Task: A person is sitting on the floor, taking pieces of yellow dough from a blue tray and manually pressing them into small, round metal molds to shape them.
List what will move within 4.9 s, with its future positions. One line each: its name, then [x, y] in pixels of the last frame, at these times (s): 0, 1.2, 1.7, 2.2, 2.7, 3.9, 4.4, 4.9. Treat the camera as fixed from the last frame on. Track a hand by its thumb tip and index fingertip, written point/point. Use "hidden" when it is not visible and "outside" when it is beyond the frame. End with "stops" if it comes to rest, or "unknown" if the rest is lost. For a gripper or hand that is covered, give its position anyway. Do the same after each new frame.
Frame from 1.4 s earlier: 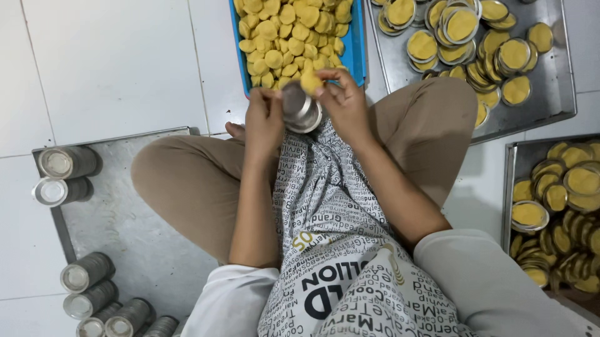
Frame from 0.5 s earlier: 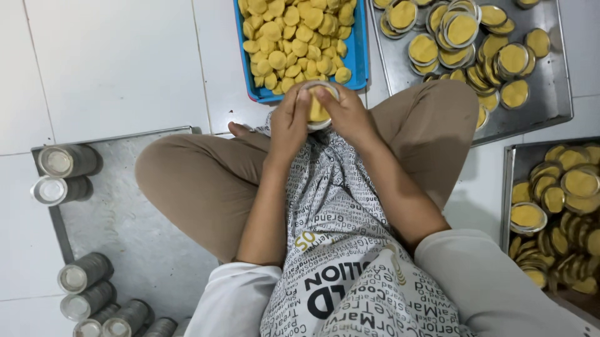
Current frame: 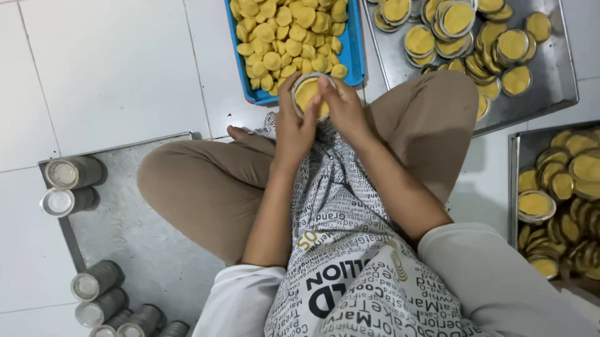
round metal mold: [312, 95] [395, 6] stops
yellow dough piece: [311, 95] [395, 6] stops
round metal mold: hidden [303, 115] [302, 115] [296, 83] [292, 88] [452, 15] stops
yellow dough piece: hidden hidden [330, 68] [298, 88] [292, 88] [452, 15] stops
round metal mold: hidden hidden hidden [302, 117] hidden [302, 113] [298, 106] [294, 97]
yellow dough piece: hidden hidden hidden hidden [310, 117] [411, 39] [316, 86] [310, 87]
left hand: [314, 95]/[298, 68] [297, 106]/[298, 88] [285, 105]/[282, 103] [282, 86]/[281, 93] [298, 88]/[279, 77] [288, 104]/[289, 96] [284, 94]/[281, 91] [283, 92]/[281, 96]
right hand: [320, 75]/[310, 83] [379, 34]/[374, 21] [327, 77]/[333, 64] [304, 93]/[302, 87] [299, 86]/[292, 86] [415, 26]/[421, 26] [314, 88]/[319, 70] [314, 87]/[312, 68]

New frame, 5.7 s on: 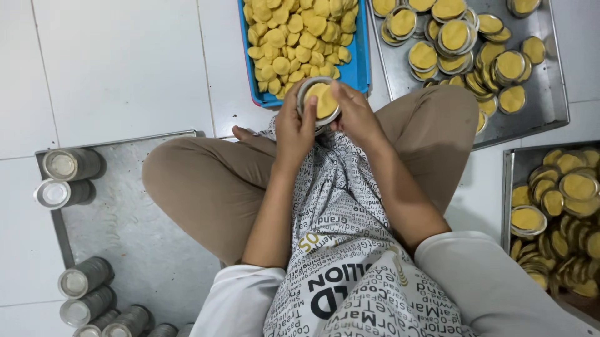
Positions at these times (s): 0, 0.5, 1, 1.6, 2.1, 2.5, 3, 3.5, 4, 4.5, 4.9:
round metal mold: [319, 100] [329, 101] [457, 23] [448, 38] stops
yellow dough piece: [321, 100] [329, 101] [457, 23] [448, 38] stops
stained round metal mold: hidden hidden [318, 112] [312, 119] [311, 119] [310, 115] [298, 93] [308, 94] [321, 103] [380, 51] [468, 14]
yellow dough piece: hidden hidden hidden hidden [327, 73] [337, 60] [339, 66] [307, 95] [322, 105] [380, 51] [468, 14]
yellow dough piece: hidden hidden hidden hidden hidden hidden [338, 82] [327, 118] [340, 127] [396, 83] [423, 44]
left hand: [312, 95]/[309, 77] [326, 98]/[322, 79] [295, 93]/[295, 78] [298, 109]/[301, 99] [299, 109]/[296, 104] [299, 104]/[292, 109] [284, 90]/[281, 102] [307, 87]/[303, 81] [314, 88]/[316, 67] [319, 96]/[322, 78] [297, 108]/[302, 97]
right hand: [336, 82]/[322, 88] [325, 98]/[323, 91] [446, 28]/[444, 27] [328, 64]/[342, 43] [322, 77]/[335, 55] [331, 68]/[340, 53] [342, 74]/[345, 59] [304, 89]/[304, 93] [320, 87]/[311, 85] [394, 50]/[389, 61] [430, 31]/[429, 36]

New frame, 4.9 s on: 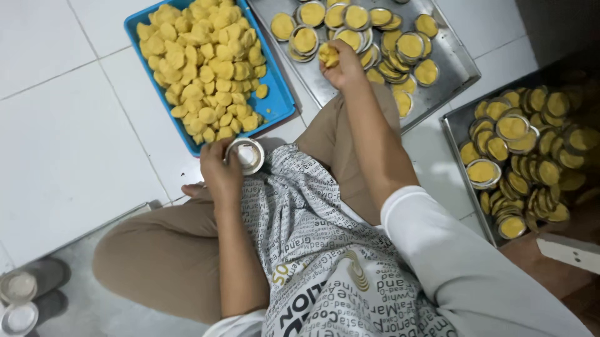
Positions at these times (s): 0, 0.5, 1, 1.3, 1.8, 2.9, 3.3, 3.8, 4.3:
round metal mold: [246, 155] [248, 156] [231, 139] [228, 141] [244, 125] [244, 140] [300, 73] [342, 26] [342, 26]
yellow dough piece: [327, 54] [262, 117] [227, 147] [222, 145] [239, 127] [242, 140] [300, 73] [342, 26] [342, 26]
round metal mold: hidden hidden hidden hidden [238, 161] [245, 155] [247, 153] [244, 156] [243, 156]
yellow dough piece: hidden [278, 121] [250, 140] [249, 140] hidden hidden hidden [307, 74] [250, 145]
left hand: [230, 150]/[231, 139] [233, 149]/[227, 149] [216, 140]/[222, 148] [232, 139]/[221, 132] [222, 137]/[229, 138] [255, 142]/[214, 113] [235, 139]/[234, 123] [229, 148]/[228, 145] [229, 146]/[224, 147]
right hand: [329, 41]/[331, 45] [271, 117]/[268, 102] [241, 145]/[228, 129] [238, 150]/[239, 128] [249, 120]/[251, 119] [265, 114]/[254, 120] [311, 61]/[311, 76] [306, 80]/[309, 65] [252, 147]/[254, 132]

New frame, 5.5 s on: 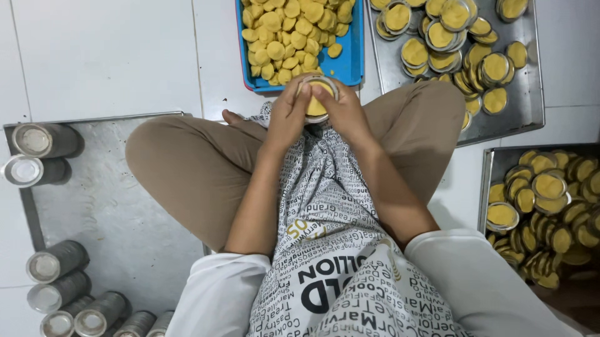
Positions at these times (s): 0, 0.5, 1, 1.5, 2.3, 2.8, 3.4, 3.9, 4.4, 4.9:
round metal mold: [318, 97] [346, 73] [398, 17] stops
yellow dough piece: [318, 98] [346, 73] [398, 17] stops
round metal mold: hidden hidden [306, 106] [303, 109] [297, 79] [312, 89] [372, 57] [444, 35] stops
yellow dough piece: hidden hidden hidden [310, 76] [297, 79] [312, 91] [372, 57] [444, 35] stops
yellow dough piece: hidden hidden hidden hidden hidden hidden hidden [414, 43] [344, 84] [316, 64]
left hand: [309, 81]/[318, 68] [322, 90]/[323, 68] [292, 88]/[303, 67] [291, 94]/[294, 88] [297, 75]/[293, 72] [305, 76]/[309, 60] [316, 84]/[317, 67] [291, 93]/[292, 90] [289, 96]/[287, 95] [293, 100]/[287, 98]
right hand: [313, 84]/[312, 79] [368, 66]/[361, 83] [377, 39]/[378, 32] [294, 83]/[311, 76] [296, 85]/[305, 76] [310, 74]/[309, 85] [387, 46]/[382, 55] [411, 44]/[422, 43] [342, 69]/[344, 69] [310, 65]/[318, 60]

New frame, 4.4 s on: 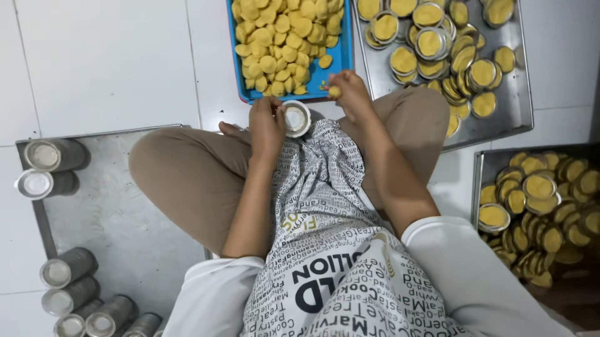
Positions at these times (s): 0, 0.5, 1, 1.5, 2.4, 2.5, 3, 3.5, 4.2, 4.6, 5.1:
round metal mold: [294, 119] [296, 119] [293, 115] [287, 99] [299, 111] [300, 106] [302, 110] [307, 120] [317, 112] [444, 24] [427, 38]
yellow dough piece: [334, 92] [307, 72] [299, 112] [297, 100] [297, 113] [297, 108] [301, 113] [308, 122] [319, 112] [444, 23] [427, 38]
yellow dough piece: hidden hidden hidden hidden hidden hidden hidden hidden hidden [416, 50] [293, 69]
left hand: [280, 106]/[277, 105] [283, 109]/[278, 108] [285, 105]/[280, 106] [280, 96]/[273, 99] [290, 102]/[297, 91] [307, 109]/[293, 82] [305, 109]/[292, 93] [294, 102]/[304, 91] [299, 98]/[310, 83] [289, 106]/[295, 98] [280, 107]/[275, 105]
right hand: [331, 77]/[333, 77] [302, 74]/[310, 68] [303, 118]/[299, 109] [301, 101]/[311, 89] [299, 99]/[298, 98] [313, 92]/[304, 97] [328, 90]/[308, 97] [311, 96]/[303, 95] [323, 99]/[316, 101] [429, 29]/[426, 37] [288, 75]/[296, 63]

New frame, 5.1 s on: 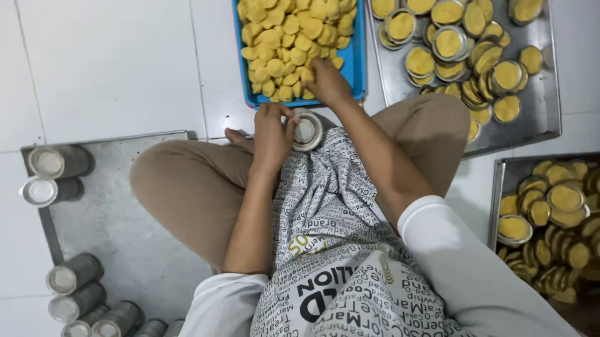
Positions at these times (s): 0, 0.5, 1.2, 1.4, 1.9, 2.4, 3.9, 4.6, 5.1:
round metal mold: [305, 130] [291, 92] [308, 122] [309, 113] [317, 114] [457, 27] hidden hidden hidden
yellow dough piece: [307, 76] [298, 99] [308, 123] [309, 113] [317, 114] [457, 27] hidden hidden hidden
stained round metal mold: hidden [306, 129] [306, 129] [306, 129] [306, 129] [306, 129] [311, 126] [300, 97] [309, 109]
yellow dough piece: hidden hidden hidden hidden hidden hidden [335, 91] [300, 99] [308, 110]
yellow dough piece: hidden hidden hidden [324, 140] [336, 135] [429, 55] [346, 107] [335, 101] [330, 131]
left hand: [295, 118]/[290, 116] [289, 96]/[278, 91] [296, 108]/[306, 103] [305, 112]/[295, 98] [312, 108]/[310, 88] [302, 106]/[303, 92] [302, 111]/[297, 109] [300, 100]/[282, 94] [304, 104]/[299, 92]
right hand: [302, 82]/[311, 70] [294, 111]/[297, 92] [304, 110]/[303, 111] [319, 101]/[308, 107] [329, 100]/[317, 107] [450, 27]/[446, 36] [340, 93]/[344, 81] [306, 102]/[326, 94] [318, 100]/[313, 108]

